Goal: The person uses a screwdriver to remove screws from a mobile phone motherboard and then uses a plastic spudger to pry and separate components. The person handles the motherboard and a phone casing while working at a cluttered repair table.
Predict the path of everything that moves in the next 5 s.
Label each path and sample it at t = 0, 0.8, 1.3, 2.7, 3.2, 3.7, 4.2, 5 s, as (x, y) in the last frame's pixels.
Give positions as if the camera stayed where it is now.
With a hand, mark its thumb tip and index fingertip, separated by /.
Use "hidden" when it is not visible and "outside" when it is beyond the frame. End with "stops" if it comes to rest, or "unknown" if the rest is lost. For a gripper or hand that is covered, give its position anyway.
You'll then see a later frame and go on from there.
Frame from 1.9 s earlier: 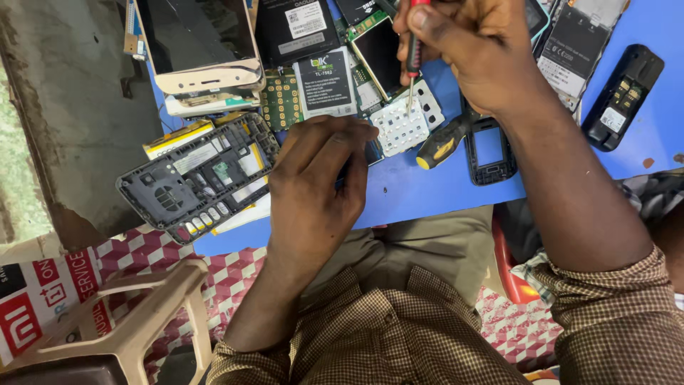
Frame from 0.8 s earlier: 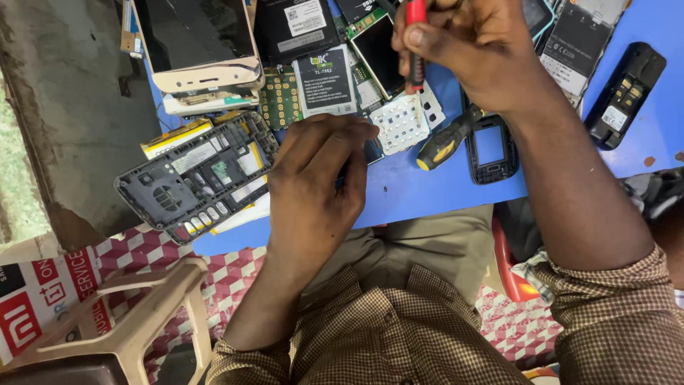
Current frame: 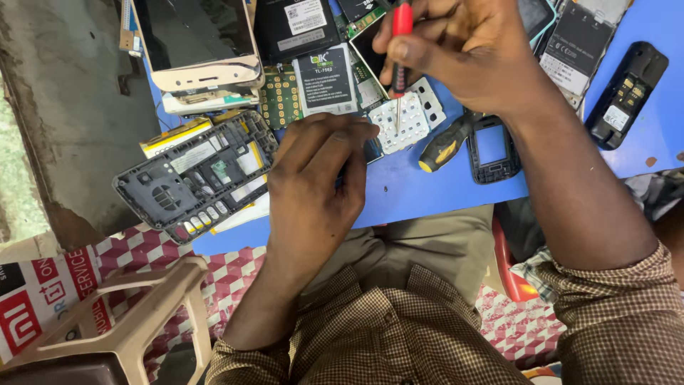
left hand: (353, 147)/(369, 134) (354, 147)/(369, 132) (354, 146)/(370, 132) (381, 163)/(384, 114) stops
right hand: (399, 45)/(397, 31) (396, 53)/(401, 33) (392, 59)/(395, 39) (397, 77)/(407, 53) (393, 67)/(400, 38) (394, 69)/(403, 35) (394, 68)/(402, 35) (397, 50)/(403, 43)

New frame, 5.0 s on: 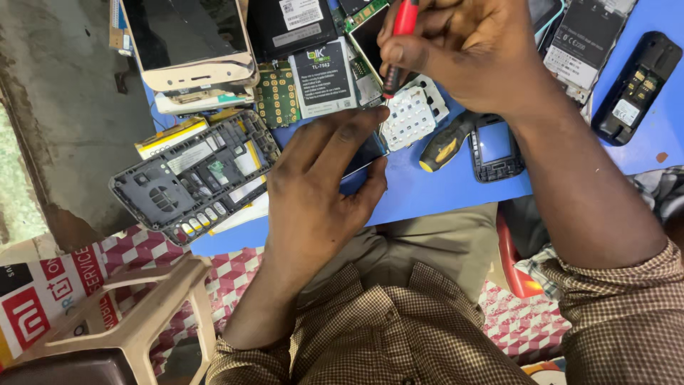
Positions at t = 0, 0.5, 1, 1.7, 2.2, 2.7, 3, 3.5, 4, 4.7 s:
red and black screwdriver: (401, 37) (403, 28) (402, 30) (402, 33) (402, 33) (402, 31) (402, 33) (422, 21) (428, 14) (460, 219)
left hand: (380, 160)/(381, 111) (379, 159)/(379, 109) (380, 160)/(378, 110) (380, 162)/(376, 111) (380, 161)/(377, 109) (379, 160)/(375, 113) (381, 161)/(375, 115) (382, 156)/(372, 123) (396, 165)/(368, 128) (370, 195)/(329, 145)
right hand: (397, 43)/(403, 36) (406, 26)/(407, 24) (409, 24)/(410, 24) (407, 26)/(408, 19) (407, 22)/(407, 19) (405, 24)/(406, 25) (403, 24)/(405, 22) outside outside (441, 206)/(473, 227)

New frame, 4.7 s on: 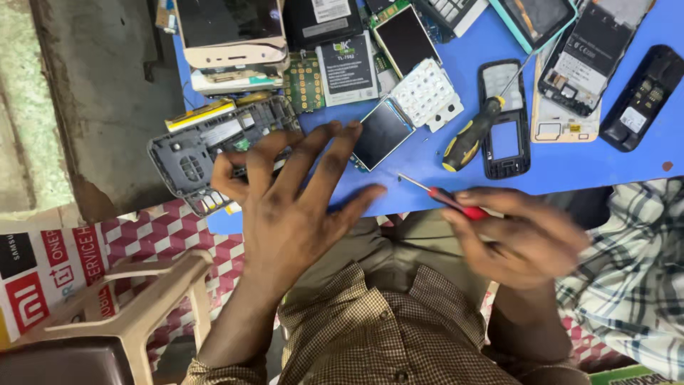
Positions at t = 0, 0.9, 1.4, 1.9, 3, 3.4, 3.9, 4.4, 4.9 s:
red and black screwdriver: (468, 211) (441, 197) (438, 192) (449, 202) (442, 192) (437, 194) (473, 202) (471, 165) (483, 150)
blue phone motherboard with screen and white keypad: (401, 113) (401, 112) (404, 113) (400, 111) (397, 112) (401, 113) (421, 143) (413, 153) (418, 157)
black phone back casing: (222, 150) (223, 144) (225, 143) (224, 144) (222, 143) (234, 148) (247, 141) stops
left hand: (381, 182)/(345, 130) (362, 167)/(348, 136) (365, 170)/(350, 137) (369, 170)/(347, 132) (364, 167)/(342, 134) (371, 179)/(356, 149) (375, 178)/(369, 171) (390, 156)/(368, 131) (375, 115)/(357, 80)
right hand: (450, 198)/(481, 219) (433, 201)/(442, 198) (437, 197)/(444, 198) (435, 206)/(437, 204) (429, 189)/(440, 202) (435, 199)/(440, 200) (458, 196)/(472, 183) (481, 179)/(483, 168) (425, 189)/(452, 141)

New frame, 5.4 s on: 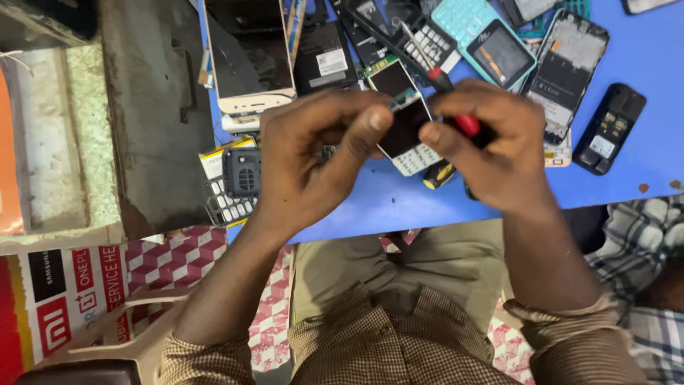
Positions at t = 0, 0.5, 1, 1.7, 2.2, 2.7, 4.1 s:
red and black screwdriver: (457, 109) (500, 20) outside (590, 23) (580, 25) (601, 5) (623, 21)
blue phone motherboard with screen and white keypad: (407, 135) (377, 85) (428, 52) (427, 53) (424, 69) (408, 90) (416, 96)
left hand: (378, 117)/(383, 112) (379, 41)/(372, 44) (424, 25)/(424, 14) (426, 45)/(425, 38) (424, 37)/(418, 34) (445, 65)/(444, 59) (453, 72)/(449, 69)
right hand: (419, 136)/(430, 125) (491, 58)/(488, 24) outside (491, 42)/(505, 19) (478, 34)/(483, 21) (513, 37)/(501, 33) (518, 37)/(512, 38)

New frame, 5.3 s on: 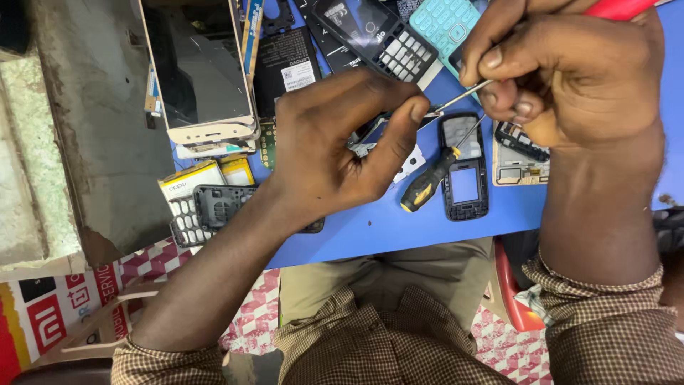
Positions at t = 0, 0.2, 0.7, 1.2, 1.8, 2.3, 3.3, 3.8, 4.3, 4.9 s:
red and black screwdriver: (598, 16) (599, 13) (602, 86) (576, 101) (541, 119) (565, 82) (551, 103) (467, 138) (442, 128) (423, 138)
blue phone motherboard with screen and white keypad: (376, 133) (377, 129) (382, 106) (383, 109) (380, 101) (373, 111) (331, 120) (331, 124) (334, 121) (340, 122)
left hand: (421, 107)/(415, 98) (416, 101)/(411, 92) (346, 45)/(364, 59) (340, 46)/(363, 58) (349, 50)/(365, 60) (342, 48)/(365, 68) (278, 20)/(324, 73) (274, 4)/(344, 76) (245, 14)/(319, 68) (243, 34)/(313, 59)
right hand: (506, 44)/(506, 68) (507, 44)/(493, 62) (506, 56)/(490, 60) (467, 70)/(465, 71) (444, 69)/(443, 68) (462, 55)/(441, 63) (452, 82)/(435, 81) (386, 131)/(372, 109) (362, 129)/(354, 98) (353, 120)/(354, 108)

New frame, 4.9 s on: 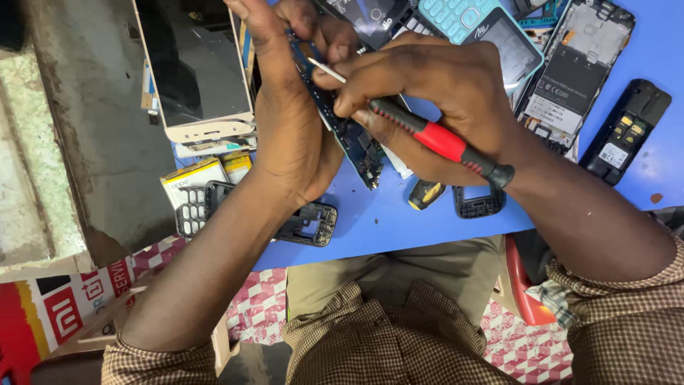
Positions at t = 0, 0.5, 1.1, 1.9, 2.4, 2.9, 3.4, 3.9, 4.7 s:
red and black screwdriver: (425, 130) (440, 112) (423, 138) (423, 142) (428, 153) (472, 149) (503, 149) (495, 122) (507, 77)
blue phone motherboard with screen and white keypad: (338, 115) (346, 118) (363, 132) (361, 133) (365, 133) (333, 131) (342, 130) (337, 119) (337, 121)
left hand: (232, 24)/(310, 49) (245, 16)/(322, 51) (303, 37)/(381, 40) (285, 36)/(345, 65) (295, 42)/(355, 66) (278, 17)/(342, 75) (283, 13)/(380, 43) (270, 18)/(361, 49) (248, 17)/(368, 52)
right hand: (352, 113)/(352, 100) (359, 96)/(361, 78) (377, 89)/(373, 77) (373, 103)/(372, 84) (374, 103)/(375, 91) (400, 124)/(380, 97) (422, 133)/(409, 106) (417, 123)/(403, 102) (432, 85)/(417, 78)

